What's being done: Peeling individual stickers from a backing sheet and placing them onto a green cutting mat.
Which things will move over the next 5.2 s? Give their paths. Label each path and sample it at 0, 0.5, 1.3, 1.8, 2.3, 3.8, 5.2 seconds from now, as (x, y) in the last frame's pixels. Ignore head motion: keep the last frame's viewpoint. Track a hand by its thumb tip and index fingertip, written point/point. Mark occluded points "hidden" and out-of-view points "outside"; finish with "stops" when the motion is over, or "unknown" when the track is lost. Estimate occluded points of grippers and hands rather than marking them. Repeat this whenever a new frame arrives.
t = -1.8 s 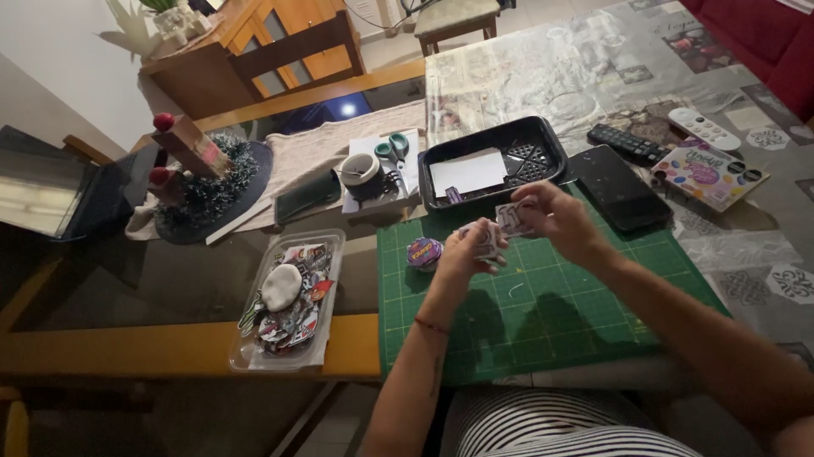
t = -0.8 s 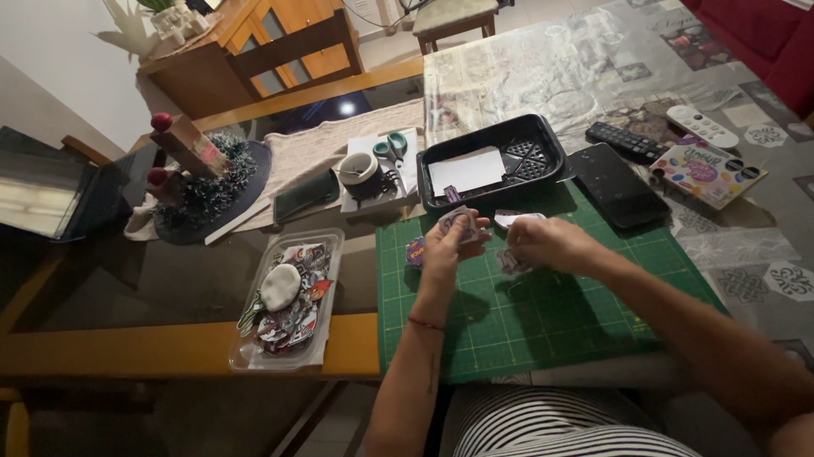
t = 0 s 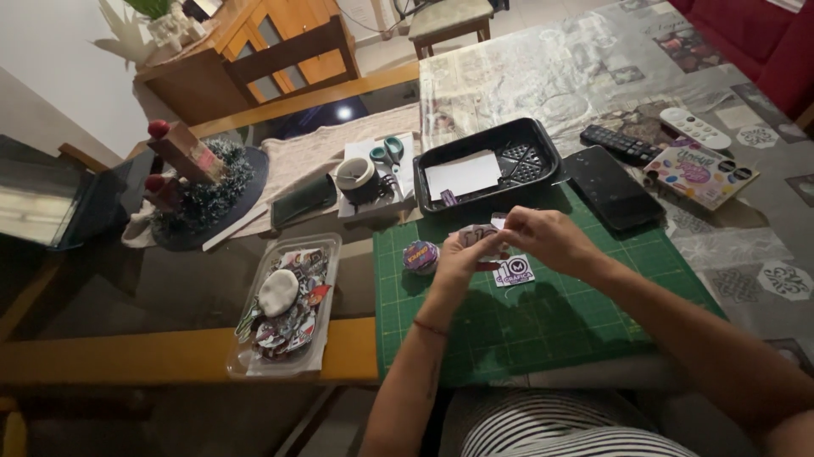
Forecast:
left hand: (505, 231)/(500, 236) (488, 239)/(494, 244) (488, 241)/(490, 243) (483, 243)/(484, 242) (481, 242)/(482, 239) (485, 249)/(484, 243) (483, 247)/(482, 236)

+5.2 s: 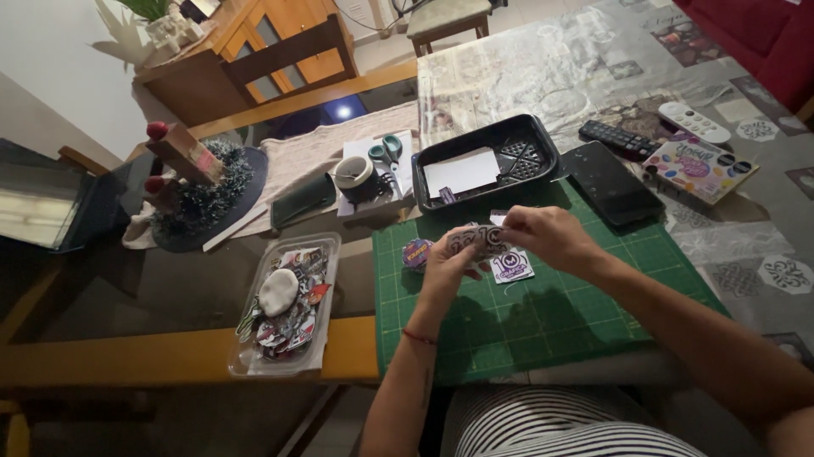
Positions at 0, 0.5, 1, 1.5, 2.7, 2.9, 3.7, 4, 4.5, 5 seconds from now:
purple and white '10' sticker: (495, 239) (497, 229) (505, 250) (507, 267) hidden hidden hidden hidden hidden hidden
left hand: (483, 245)/(481, 233) (479, 239)/(477, 228) (457, 229)/(455, 225) (474, 236)/(471, 230) (460, 242)/(471, 227) (462, 246)/(472, 229) (476, 240)/(481, 226) (490, 247)/(488, 237) stops
right hand: (501, 236)/(505, 232) (507, 225)/(500, 228) (512, 249)/(512, 246) (507, 255)/(513, 242) (503, 254)/(503, 243) (505, 278)/(488, 246) (498, 238)/(501, 226) (496, 245)/(500, 240) (496, 246)/(497, 242) (496, 242)/(497, 236)

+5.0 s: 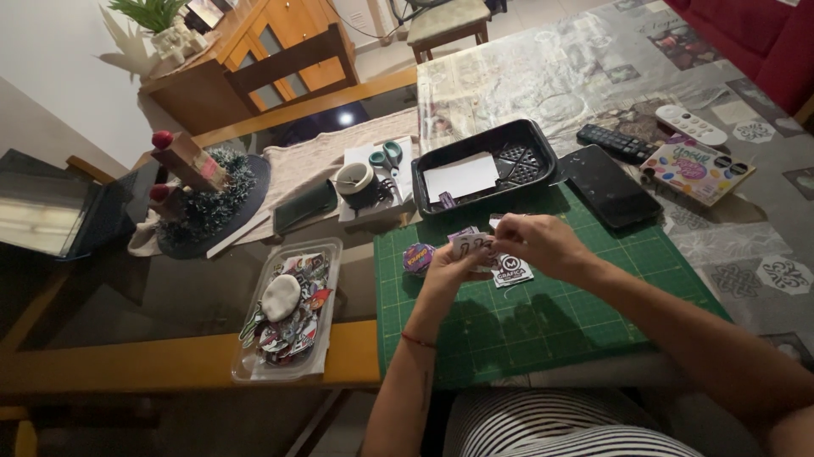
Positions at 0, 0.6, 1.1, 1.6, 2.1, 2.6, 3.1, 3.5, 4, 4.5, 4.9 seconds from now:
stack of purple and white stickers: (469, 246) (460, 246) (459, 246) (459, 248) (457, 235) (461, 236) (466, 246) (458, 240) (458, 242) stops
purple and white '10' sticker: hidden (485, 242) (487, 242) (488, 242) (499, 231) (510, 269) (511, 273) (511, 273) hidden hidden hidden
purple and white '10' sticker: hidden hidden hidden hidden hidden hidden (489, 245) (508, 257) (509, 270) (500, 270) (501, 270)
left hand: (488, 251)/(490, 245) (472, 238)/(480, 243) (469, 236)/(483, 240) (471, 242)/(481, 233) (456, 238)/(455, 220) (458, 238)/(458, 220) (474, 247)/(478, 228) (463, 239)/(468, 226) (465, 239)/(469, 226) (464, 238)/(469, 227) (463, 246)/(472, 229)
right hand: (496, 248)/(497, 241) (501, 231)/(497, 231) (502, 228)/(497, 228) (500, 227)/(495, 222) (511, 221)/(508, 221) (512, 258)/(524, 250) (499, 244)/(498, 235) (507, 250)/(499, 246) (509, 290)/(494, 260) (507, 285)/(492, 260) (505, 284)/(494, 260)

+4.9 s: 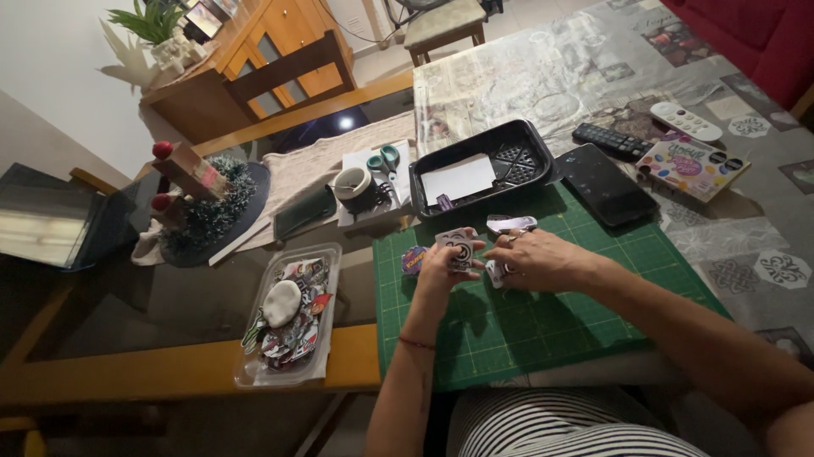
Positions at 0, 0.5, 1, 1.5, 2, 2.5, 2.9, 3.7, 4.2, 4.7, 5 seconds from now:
purple and white '10' sticker: hidden hidden hidden hidden hidden hidden hidden hidden (487, 237) (495, 223) (495, 226)
left hand: (461, 247)/(470, 231) (479, 250)/(479, 237) (472, 243)/(479, 243) (476, 243)/(483, 241) (466, 239)/(479, 243) (464, 237)/(479, 240) (475, 253)/(481, 241) (478, 254)/(485, 244) (473, 241)/(481, 236) (470, 240)/(476, 235) (467, 241)/(473, 236)
right hand: (504, 285)/(492, 262) (492, 250)/(494, 241) (493, 240)/(497, 238) (489, 242)/(486, 230) (489, 237)/(493, 231) (491, 238)/(487, 231) (491, 244)/(476, 231) (491, 249)/(493, 246) (499, 229)/(490, 219) (499, 219)/(495, 212) (504, 221)/(498, 216)

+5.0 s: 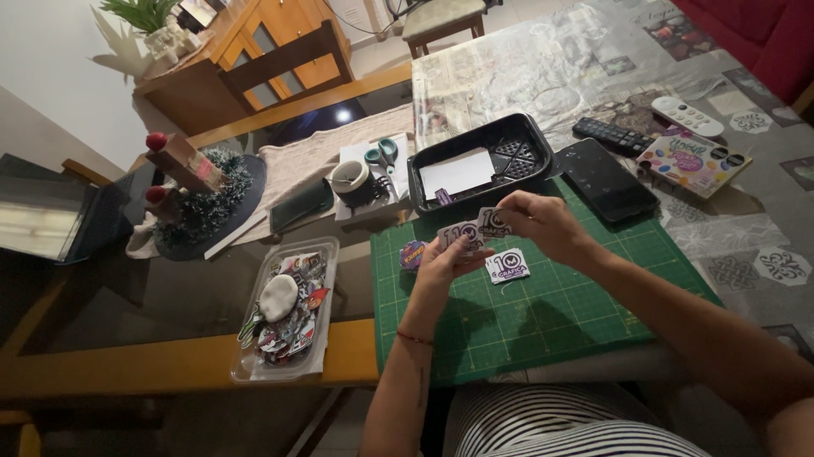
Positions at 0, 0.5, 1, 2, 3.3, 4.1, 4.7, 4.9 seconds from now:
purple and white '10' sticker: (493, 222) (488, 236) (478, 238) stops
right hand: (503, 217)/(497, 212) (498, 230)/(497, 228) (494, 230)/(491, 234) (495, 227)/(487, 231) (490, 236)/(483, 222) (476, 255)/(482, 220) stops

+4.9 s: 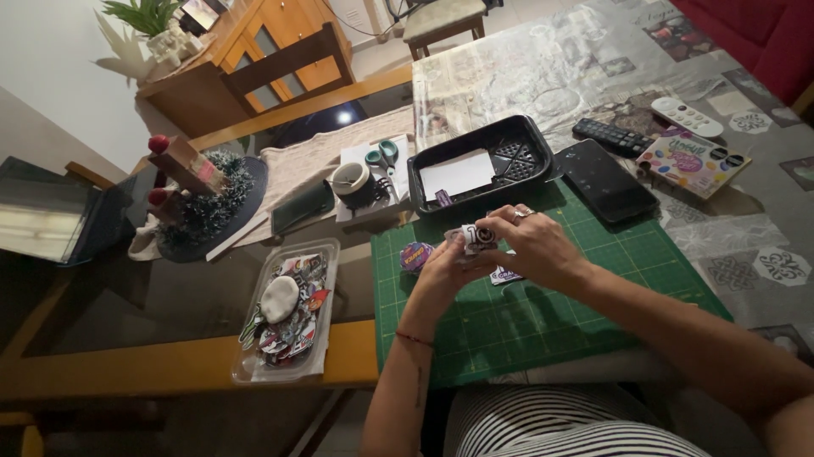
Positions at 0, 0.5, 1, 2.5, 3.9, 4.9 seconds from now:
purple and white '10' sticker: (480, 237) (480, 239) (480, 238) (509, 268) (509, 268) hidden
purple and white '10' sticker: hidden hidden hidden hidden (485, 238) (504, 275)
left hand: (461, 234)/(478, 232) (463, 238)/(480, 234) (466, 242)/(476, 238) (466, 240)/(471, 234) (480, 250)/(479, 247) (461, 237)/(472, 229)
right hand: (482, 258)/(479, 225) (481, 261)/(477, 226) (484, 258)/(482, 223) (497, 246)/(500, 229) (494, 237)/(488, 228) (503, 246)/(504, 233)

